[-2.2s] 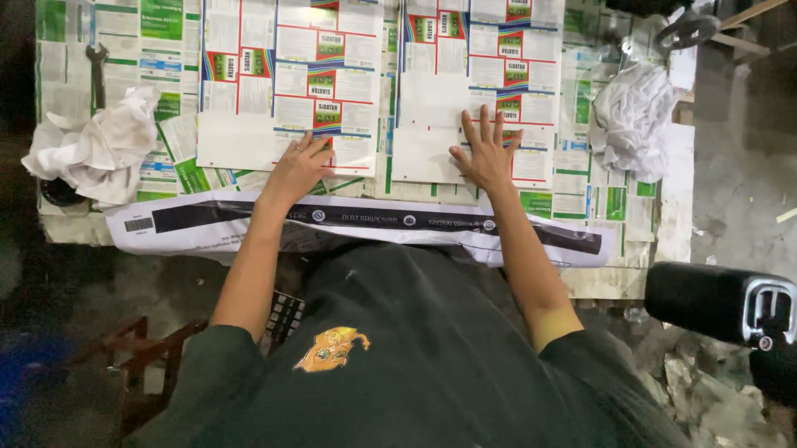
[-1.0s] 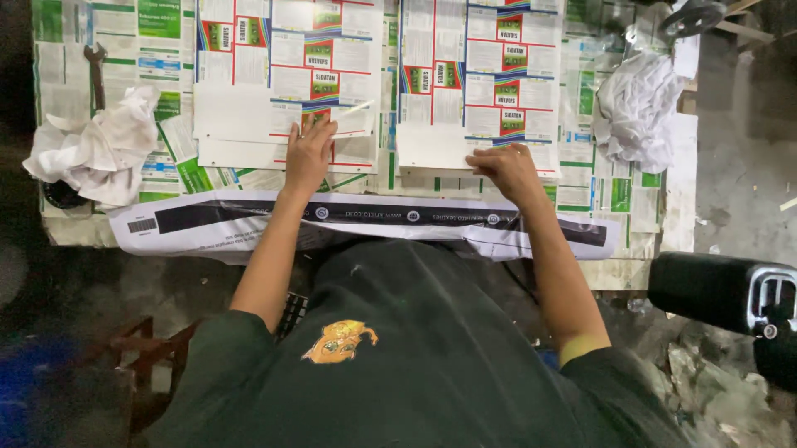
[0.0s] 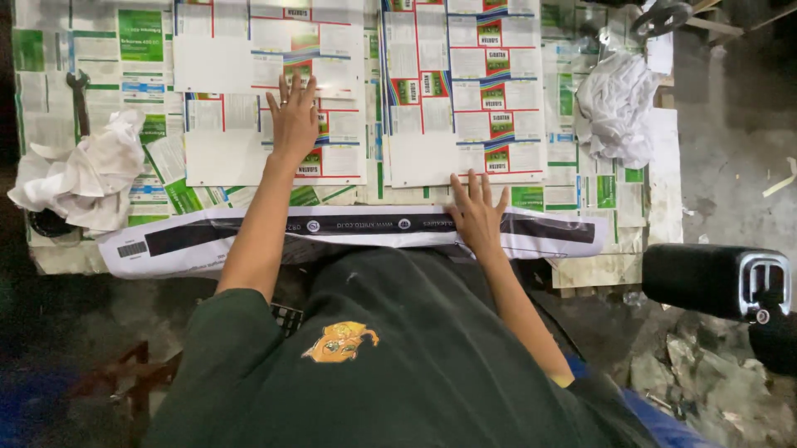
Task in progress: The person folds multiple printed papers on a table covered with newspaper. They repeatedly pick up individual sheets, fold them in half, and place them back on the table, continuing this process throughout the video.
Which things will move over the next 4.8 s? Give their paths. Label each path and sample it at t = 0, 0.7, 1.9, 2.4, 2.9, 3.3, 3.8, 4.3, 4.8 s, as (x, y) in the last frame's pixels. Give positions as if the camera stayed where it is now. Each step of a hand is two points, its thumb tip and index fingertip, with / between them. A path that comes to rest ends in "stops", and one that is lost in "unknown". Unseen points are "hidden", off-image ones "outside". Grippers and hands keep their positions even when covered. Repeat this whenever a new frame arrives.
printed label sheet: (462, 77) (450, 57) hidden hidden hidden hidden hidden hidden hidden
printed label sheet: hidden (434, 159) (453, 65) (452, 72) (460, 49) (461, 23) hidden hidden hidden
printed label sheet: (268, 137) (268, 137) (268, 137) (268, 137) (268, 137) (268, 137) (273, 79) (275, 72) (272, 58)
printed label sheet: hidden hidden hidden hidden (444, 141) (453, 116) (457, 84) (461, 82) (463, 78)
left hand: (314, 109)/(312, 81) (320, 191)/(317, 154) (326, 183)/(320, 151) (400, 206)/(402, 169) (357, 201)/(337, 151) (293, 193)/(293, 175) (271, 179)/(273, 173) (291, 165)/(297, 152) (284, 123)/(285, 115)
right hand: (449, 205)/(455, 173) (438, 163)/(448, 130) (452, 142)/(452, 141) (443, 157)/(444, 135) (436, 151)/(448, 108) (446, 207)/(442, 181) (464, 185)/(462, 179) (470, 188)/(464, 173) (483, 164)/(477, 153)

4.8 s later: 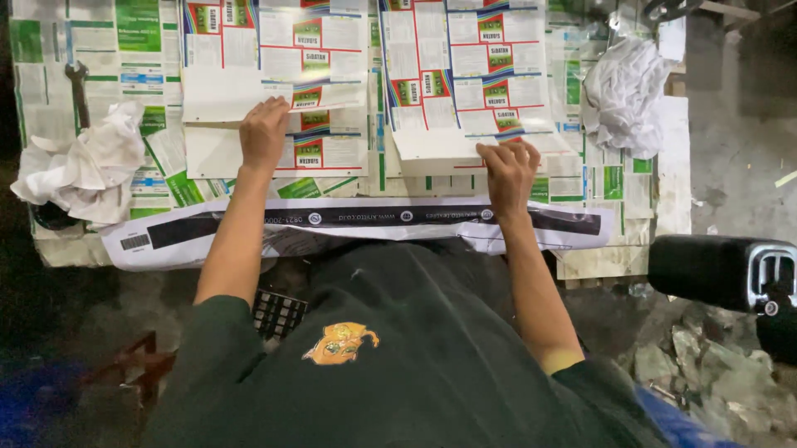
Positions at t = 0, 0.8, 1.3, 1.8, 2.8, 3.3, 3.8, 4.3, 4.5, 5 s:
printed label sheet: (467, 68) (463, 53) (463, 39) (469, 9) hidden hidden hidden hidden hidden hidden
printed label sheet: (280, 149) (280, 149) (280, 149) (254, 57) (276, 38) (268, 12) hidden hidden hidden hidden
printed label sheet: hidden hidden (439, 105) (439, 105) (488, 45) (464, 57) (459, 39) (459, 33) (458, 23) hidden
printed label sheet: hidden hidden hidden hidden (269, 88) (269, 88) (269, 88) (254, 54) (226, 57) (267, 55)
printed label sheet: hidden hidden hidden hidden hidden hidden hidden (437, 118) (437, 118) (455, 64)
left hand: (286, 113)/(287, 105) (310, 190)/(301, 147) (289, 169)/(291, 158) (280, 147)/(277, 146) (291, 105)/(292, 97) (311, 156)/(297, 121) (291, 170)/(286, 153) (276, 153)/(273, 149) (241, 112)/(236, 111) (292, 149)/(289, 130)
right hand: (486, 157)/(480, 146) (443, 164)/(455, 128) (443, 133)/(456, 94) (454, 175)/(449, 148) (511, 130)/(500, 112) (446, 189)/(460, 150) (440, 160)/(455, 121) (438, 133)/(454, 93) (433, 160)/(449, 114) (465, 159)/(458, 147)

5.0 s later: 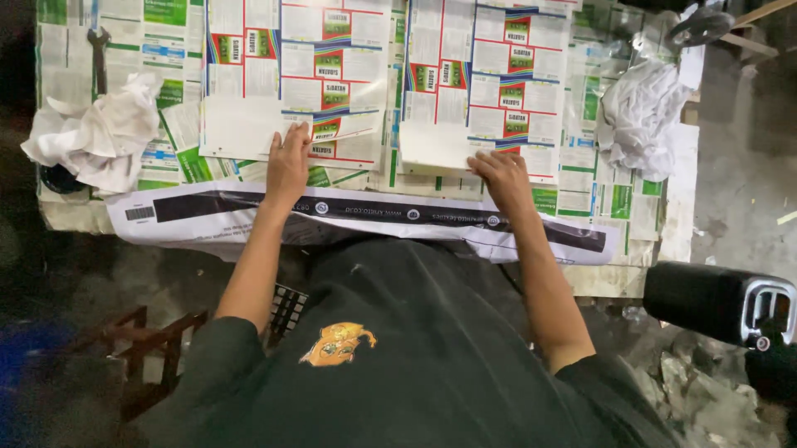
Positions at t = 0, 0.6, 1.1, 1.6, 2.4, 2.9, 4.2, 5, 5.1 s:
printed label sheet: (296, 52) (300, 39) (297, 13) hidden hidden hidden hidden hidden hidden
printed label sheet: (483, 77) (521, 55) (487, 71) (485, 58) (487, 31) hidden hidden hidden hidden
printed label sheet: hidden (322, 104) (322, 104) (322, 104) (293, 55) (296, 33) hidden hidden hidden
printed label sheet: hidden hidden hidden hidden (481, 117) (481, 60) (482, 60) (480, 40) (480, 35)
printed label sheet: hidden hidden hidden hidden hidden (264, 142) (264, 142) (293, 54) (286, 45)
left hand: (307, 146)/(306, 126) (311, 111)/(311, 90) (324, 108)/(315, 87) (317, 169)/(313, 139) (310, 164)/(312, 158) (311, 125)/(315, 118) (312, 159)/(309, 132) (291, 134)/(289, 131) (280, 109)/(277, 106)
right hand: (479, 170)/(473, 158) (533, 117)/(530, 105) (455, 198)/(469, 162) (452, 172)/(471, 134) (452, 196)/(459, 147) (482, 147)/(476, 146) (446, 178)/(462, 141) (445, 131)/(462, 93) (440, 135)/(460, 94)

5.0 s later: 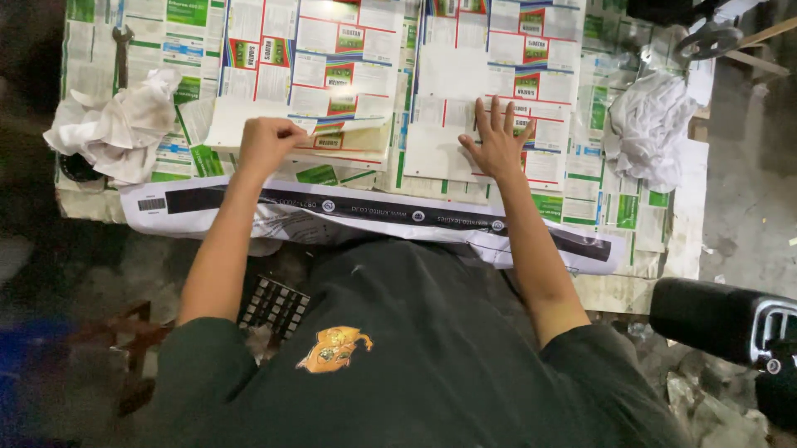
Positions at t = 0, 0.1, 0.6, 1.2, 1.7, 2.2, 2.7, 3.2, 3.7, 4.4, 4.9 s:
printed label sheet: (309, 56) (302, 47) (309, 57) (308, 52) (315, 73) hidden hidden hidden hidden hidden hidden
printed label sheet: (467, 143) (467, 143) (492, 88) (506, 93) (526, 109) (515, 135) (524, 119) (519, 99) hidden hidden hidden
printed label sheet: hidden hidden hidden (348, 161) (348, 161) (348, 161) (348, 161) (361, 123) (361, 99) (357, 65) (349, 48)
printed label sheet: hidden hidden hidden hidden hidden hidden hidden (487, 161) (513, 119) (528, 78) (520, 84)
left hand: (304, 137)/(302, 134) (294, 112)/(291, 109) (310, 149)/(310, 126) (306, 138)/(318, 119) (313, 90)/(330, 67) (360, 197)/(360, 158) (355, 185)/(356, 169) (345, 167)/(345, 165) (354, 167)/(356, 155) (360, 135)/(365, 116) (360, 115)/(363, 80)
right hand: (460, 138)/(480, 99) (455, 142)/(478, 100) (469, 181)/(468, 152) (491, 162)/(512, 162) (548, 141)/(546, 134) (487, 203)/(492, 180) (475, 191)/(495, 156) (478, 154)/(497, 118) (483, 199)/(488, 165) (532, 165)/(526, 148) (494, 201)/(496, 176)

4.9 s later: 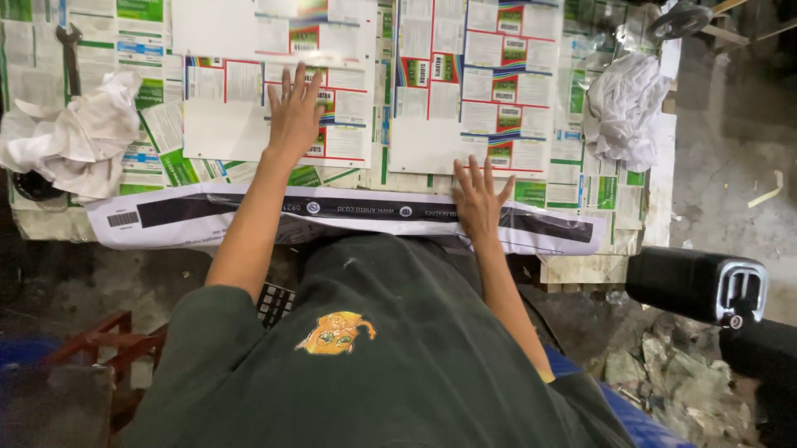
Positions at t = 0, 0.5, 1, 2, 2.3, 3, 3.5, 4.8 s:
printed label sheet: (276, 109) (276, 109) (296, 128) (266, 121) (256, 112) (269, 38) hidden hidden
printed label sheet: hidden hidden (454, 146) (470, 91) (468, 76) (464, 79) (480, 77) hidden
printed label sheet: hidden hidden hidden hidden hidden (274, 82) (274, 82) (349, 176)
left hand: (317, 108)/(317, 72) (318, 170)/(309, 138) (304, 159)/(301, 154) (299, 155)/(303, 141) (299, 150)/(304, 135) (303, 92)/(305, 60) (326, 178)/(324, 146) (313, 152)/(312, 148)
right hand: (459, 188)/(458, 162) (444, 181)/(455, 146) (447, 139)/(459, 103) (456, 156)/(466, 151) (481, 131)/(482, 123) (467, 169)/(461, 155) (451, 178)/(463, 145) (471, 161)/(479, 160)

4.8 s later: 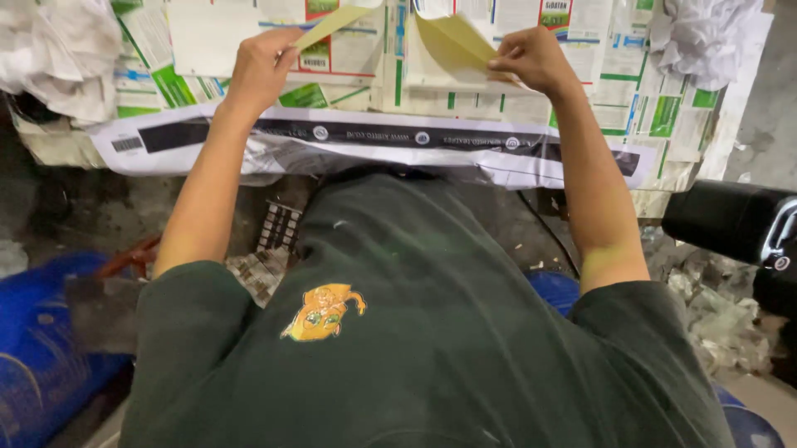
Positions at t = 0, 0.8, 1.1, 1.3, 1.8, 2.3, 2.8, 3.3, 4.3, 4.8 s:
printed label sheet: (276, 22) outside outside outside outside hidden hidden hidden hidden hidden
printed label sheet: (504, 25) outside outside outside outside outside hidden hidden hidden hidden
printed label sheet: hidden hidden hidden hidden hidden (489, 68) (506, 8) outside outside outside
left hand: (298, 51)/(297, 45) (325, 65)/(334, 50) (319, 70)/(327, 50) (317, 46)/(323, 23) (331, 20)/outside (327, 102)/(326, 67) (320, 88)/(322, 74) (284, 33)/(291, 16) (316, 6)/outside (338, 95)/(328, 32)
right hand: (491, 69)/(501, 67) (490, 111)/(492, 86) (498, 114)/(496, 88) (499, 111)/(497, 90) (474, 122)/(491, 83) (475, 67)/(498, 20) (477, 95)/(474, 72) (540, 63)/(535, 56) (502, 98)/(500, 79) (475, 106)/(486, 73)

